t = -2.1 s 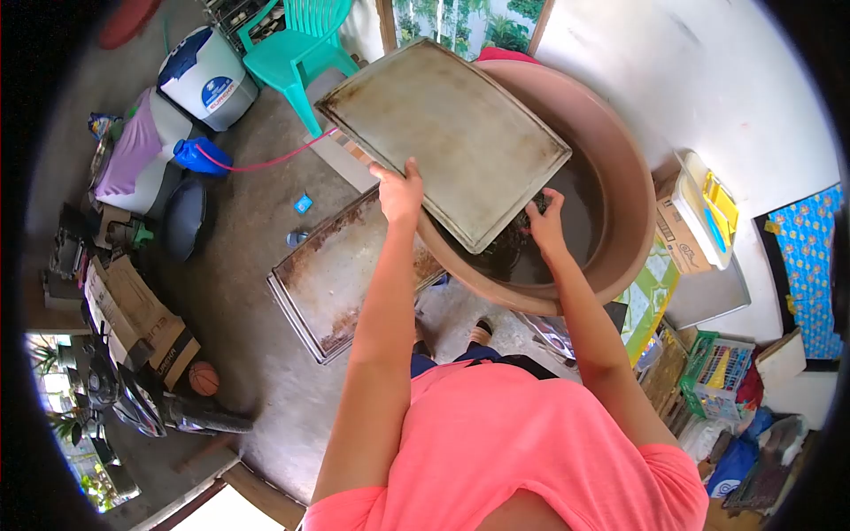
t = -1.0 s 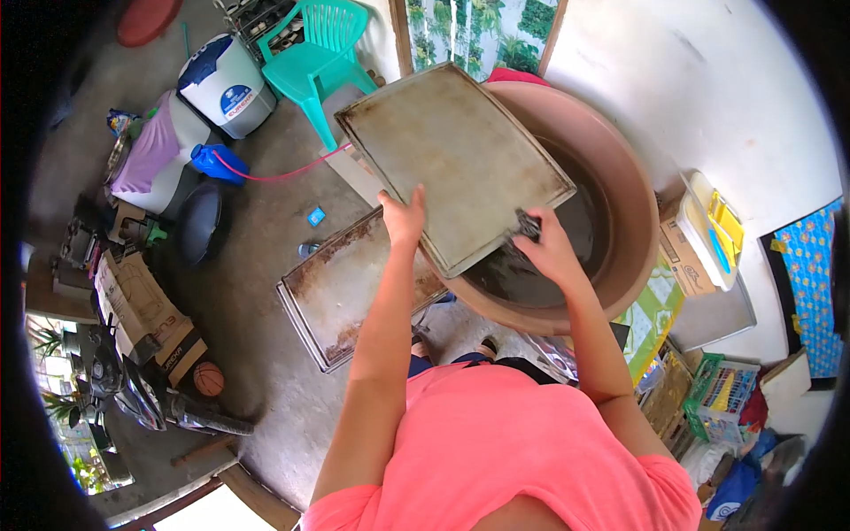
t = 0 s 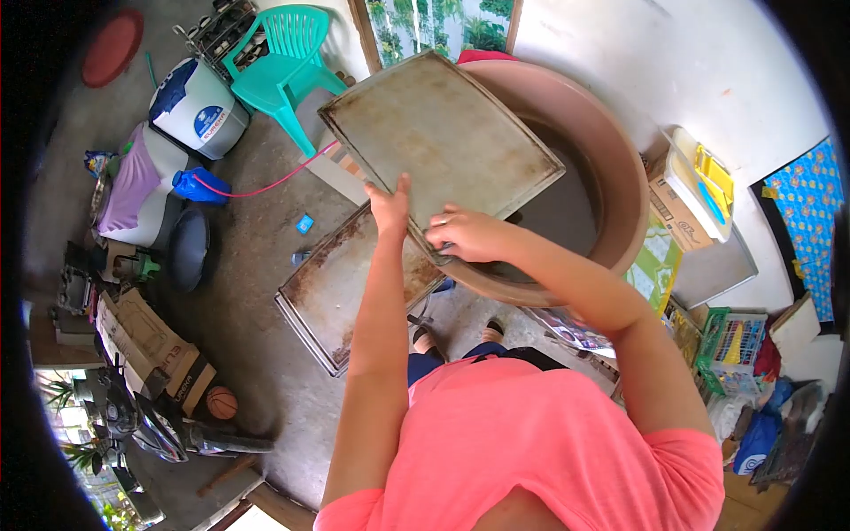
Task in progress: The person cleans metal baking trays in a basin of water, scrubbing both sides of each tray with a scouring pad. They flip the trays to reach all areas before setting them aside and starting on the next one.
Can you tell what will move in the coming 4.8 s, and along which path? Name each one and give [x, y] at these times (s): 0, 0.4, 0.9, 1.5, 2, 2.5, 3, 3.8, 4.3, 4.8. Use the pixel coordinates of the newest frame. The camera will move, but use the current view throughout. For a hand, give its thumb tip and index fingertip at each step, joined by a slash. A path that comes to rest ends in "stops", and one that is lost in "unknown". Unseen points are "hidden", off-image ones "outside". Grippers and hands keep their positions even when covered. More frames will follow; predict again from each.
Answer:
dark steel scouring pad: [440, 246] [450, 233] [457, 218] [453, 221] [497, 201] [550, 175] [522, 194] [506, 201] [560, 142] [532, 155]
right hand: [446, 254]/[448, 249] [460, 239]/[460, 236] [469, 234]/[468, 226] [465, 226]/[469, 220] [495, 207]/[501, 202] [544, 174]/[551, 167] [523, 198]/[526, 184] [505, 201]/[509, 193] [552, 146]/[559, 139] [533, 151]/[540, 148]

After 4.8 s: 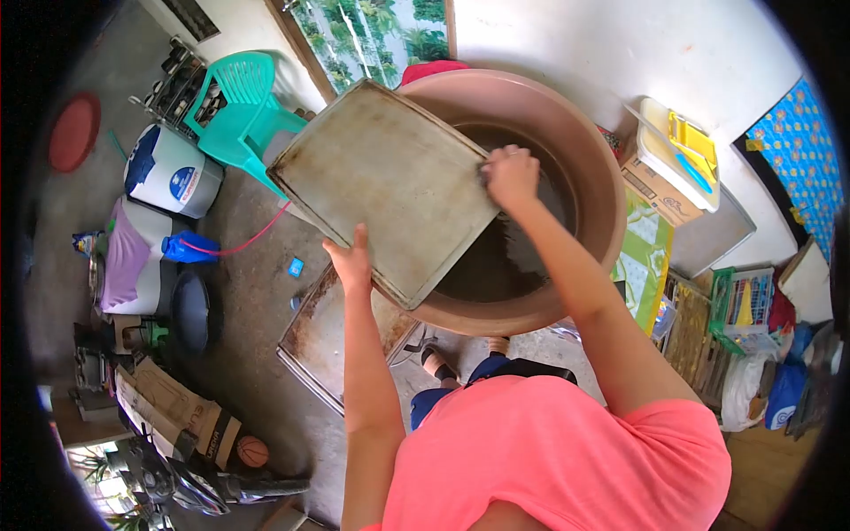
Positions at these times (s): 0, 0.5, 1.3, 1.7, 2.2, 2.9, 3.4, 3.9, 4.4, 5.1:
dark steel scouring pad: [486, 173] [477, 158] [471, 145] [477, 155] [481, 157] [477, 153] [485, 206] [511, 191] [509, 187] [516, 186]
right hand: [487, 168]/[494, 163] [479, 156]/[484, 147] [474, 147]/[476, 136] [480, 156]/[480, 143] [482, 157]/[484, 146] [475, 149]/[480, 140] [488, 205]/[490, 198] [519, 192]/[516, 181] [515, 189]/[516, 178] [519, 182]/[521, 173]

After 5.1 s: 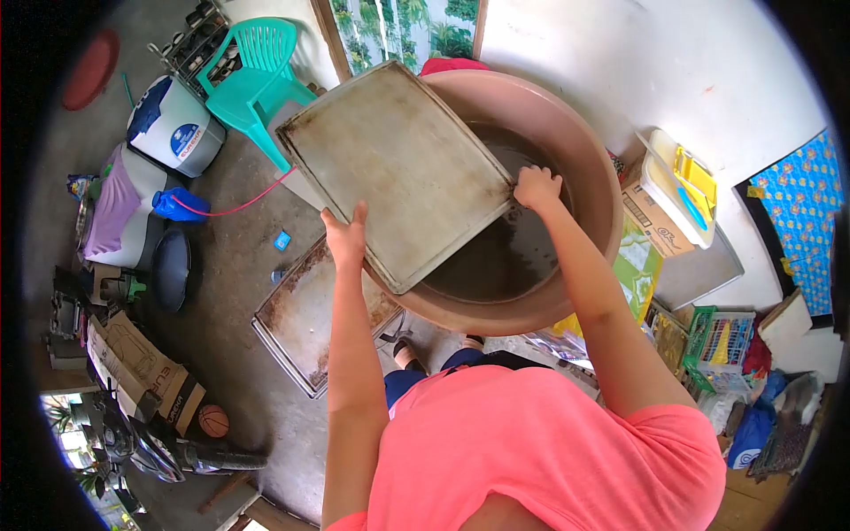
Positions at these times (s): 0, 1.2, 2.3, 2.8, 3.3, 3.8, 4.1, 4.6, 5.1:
metal baking tray: [396, 173] [391, 171] [395, 170] [391, 172] [389, 170] [386, 168] [387, 167] [376, 160] [385, 161]
dark steel scouring pad: [518, 191] [514, 183] [530, 148] [503, 177] [473, 175] [509, 162] hidden hidden hidden
left hand: [363, 204]/[330, 207] [361, 203]/[328, 208] [362, 202]/[325, 208] [363, 203]/[330, 210] [363, 205]/[330, 211] [362, 204]/[329, 209] [363, 205]/[332, 209] [358, 207]/[333, 210] [323, 179]/[313, 182]
right hand: [521, 188]/[524, 180] [517, 177]/[522, 181] [535, 142]/[564, 139] [505, 185]/[505, 175] [476, 176]/[474, 172] [513, 166]/[511, 161] [495, 161]/[497, 161] [506, 167]/[511, 165] [496, 141]/[499, 140]

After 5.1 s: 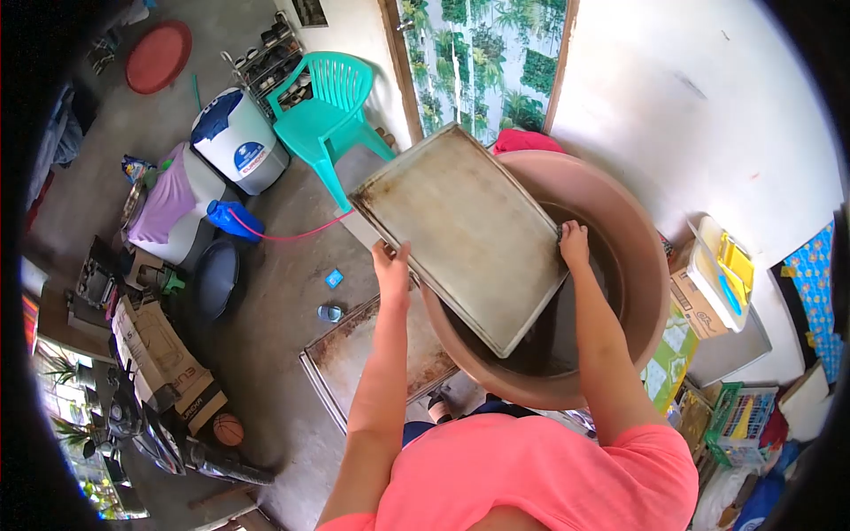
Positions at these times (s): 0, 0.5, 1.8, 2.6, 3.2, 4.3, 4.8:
metal baking tray: [465, 235] [476, 262] [487, 270] [489, 270] [496, 263] [494, 271] [491, 269]
dark steel scouring pad: hidden hidden [423, 305] [427, 309] [487, 321] [464, 327] [431, 317]
left hand: [408, 246]/[396, 245] [425, 292]/[412, 277] [413, 305]/[422, 310] [416, 304]/[424, 309] [427, 307]/[433, 316] [427, 298]/[431, 310] [428, 298]/[429, 308]
right hand: [565, 225]/[567, 224] [565, 242]/[567, 242] [433, 307]/[433, 306] [433, 304]/[435, 306] [487, 320]/[489, 320] [461, 327]/[461, 326] [441, 317]/[441, 317]

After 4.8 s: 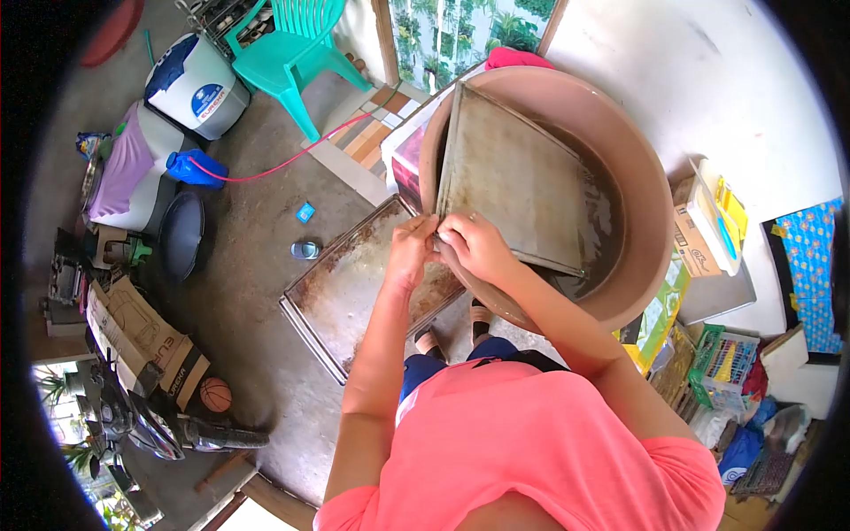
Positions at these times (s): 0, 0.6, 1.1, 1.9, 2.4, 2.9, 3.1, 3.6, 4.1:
metal baking tray: [509, 182] [514, 183] [515, 181] [549, 186] [537, 189] [523, 183] [516, 183] [517, 179] [517, 175]
dark steel scouring pad: [441, 239] [491, 253] [551, 247] [493, 244] [541, 243] [483, 237] [454, 227] [441, 233] [443, 225]
left hand: [436, 216]/[437, 228] [436, 219]/[445, 228] [440, 220]/[439, 236] [475, 194]/[491, 203] [457, 205]/[471, 219] [453, 247]/[439, 244] [449, 247]/[436, 246] [452, 242]/[436, 232] [453, 241]/[435, 233]
right hand: [453, 238]/[453, 237] [491, 252]/[492, 249] [548, 241]/[549, 237] [502, 247]/[498, 233] [536, 233]/[535, 226] [488, 243]/[481, 229] [458, 226]/[456, 222] [443, 238]/[444, 236] [443, 217]/[448, 214]

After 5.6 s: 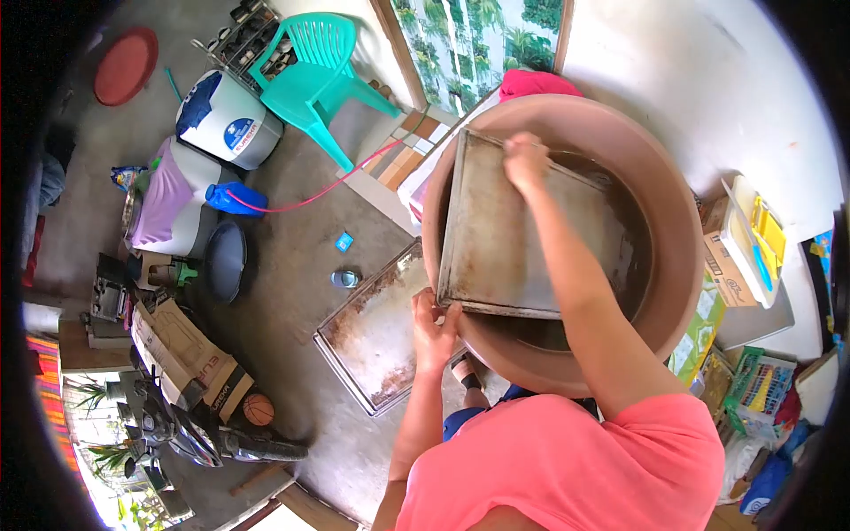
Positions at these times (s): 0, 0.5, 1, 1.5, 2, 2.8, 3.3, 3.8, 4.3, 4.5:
metal baking tray: [518, 230] [517, 238] [526, 237] [526, 238] [533, 244] [515, 249] stops
dark steel scouring pad: hidden [561, 187] [477, 304] [470, 308] [591, 280] [548, 181] [502, 171] [443, 170] [471, 159] [456, 188]
left hand: [458, 306]/[442, 294] [436, 267]/[413, 255] [456, 222]/[418, 201] [458, 223]/[439, 212] [461, 232]/[446, 217] [464, 252]/[440, 236] [464, 254]/[444, 249] stops
right hand: [508, 145]/[512, 145] [559, 187]/[563, 177] [482, 313]/[475, 307] [475, 315]/[470, 311] [592, 277]/[593, 273] [544, 178]/[548, 172] [493, 166]/[491, 166] [443, 166]/[441, 164] [469, 154]/[467, 152] [453, 186]/[450, 187]

